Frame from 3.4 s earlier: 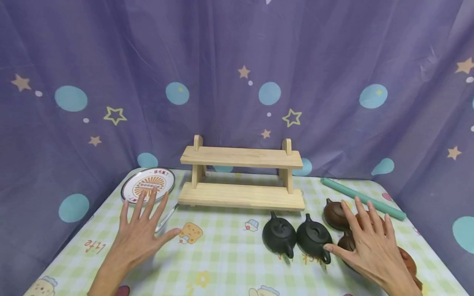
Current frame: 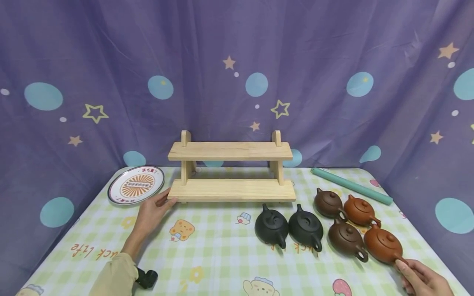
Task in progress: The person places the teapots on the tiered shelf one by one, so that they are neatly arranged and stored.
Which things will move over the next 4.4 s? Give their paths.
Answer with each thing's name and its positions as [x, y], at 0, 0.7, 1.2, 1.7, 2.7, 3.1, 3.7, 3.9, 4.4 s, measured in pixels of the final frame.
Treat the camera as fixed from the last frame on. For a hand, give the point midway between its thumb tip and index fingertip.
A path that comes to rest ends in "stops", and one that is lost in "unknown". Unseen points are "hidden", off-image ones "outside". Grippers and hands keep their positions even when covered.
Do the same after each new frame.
reddish-brown clay teapot: [383, 246] [382, 230] [347, 202] [312, 182] [262, 157] [248, 153] [231, 146] [227, 146] [212, 144]
right hand: [390, 262] [390, 247] [358, 219] [324, 195] [271, 166] [255, 161] [236, 155] [231, 154] [215, 153]

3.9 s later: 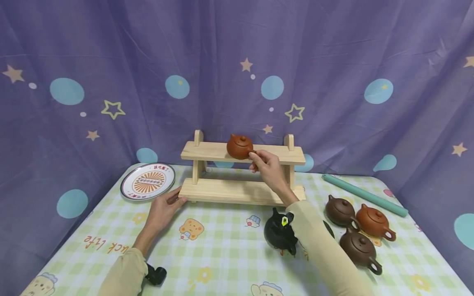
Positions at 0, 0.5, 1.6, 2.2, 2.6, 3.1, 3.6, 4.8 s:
reddish-brown clay teapot: [240, 147] [225, 145] [217, 143] stops
right hand: [243, 156] [227, 154] [215, 151] [215, 151] [224, 153] [256, 165] [300, 183] [375, 236]

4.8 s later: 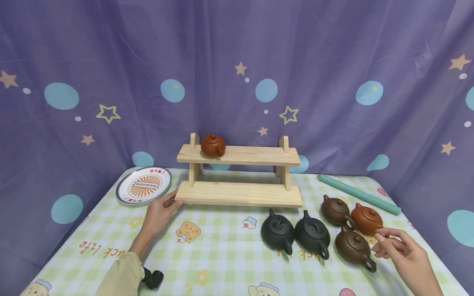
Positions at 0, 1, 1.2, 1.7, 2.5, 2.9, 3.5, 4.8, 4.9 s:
dark brown clay teapot: [353, 247] [353, 247] [352, 247] [352, 247] [353, 246] [354, 242] [352, 223] [306, 179] [303, 176]
right hand: [369, 234] [366, 263] [365, 265] [362, 265] [363, 263] [365, 258] [362, 239] [317, 192] [313, 188]

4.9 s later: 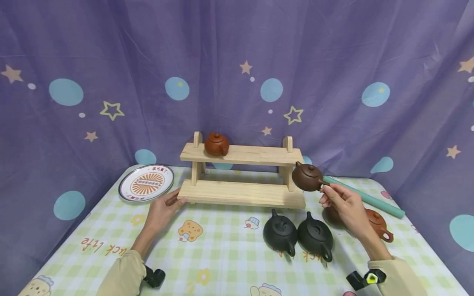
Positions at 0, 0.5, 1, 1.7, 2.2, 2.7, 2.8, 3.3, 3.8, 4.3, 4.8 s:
dark brown clay teapot: [307, 178] [291, 165] [280, 159] [267, 152] [256, 151] [248, 147] [247, 146] stops
right hand: [317, 190] [300, 176] [288, 169] [273, 161] [262, 158] [252, 155] [251, 155] [246, 154] [245, 153] [246, 154] [252, 154]

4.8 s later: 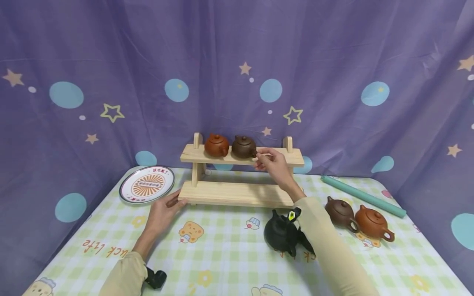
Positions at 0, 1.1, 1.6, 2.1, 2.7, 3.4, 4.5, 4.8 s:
right hand: [252, 154] [285, 182] [305, 198] [320, 211] [333, 227] [332, 247] [321, 252] [318, 253]

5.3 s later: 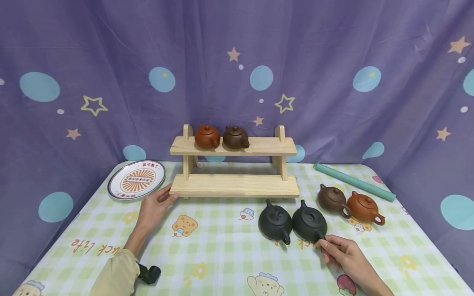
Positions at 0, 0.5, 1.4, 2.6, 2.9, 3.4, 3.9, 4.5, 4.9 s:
black clay teapot: [310, 224] [310, 224] [312, 220] [311, 186] [308, 180] [299, 168] [291, 160] [284, 151] [278, 146]
right hand: [313, 243] [316, 241] [321, 236] [321, 204] [317, 197] [308, 185] [299, 175] [291, 166] [285, 158]

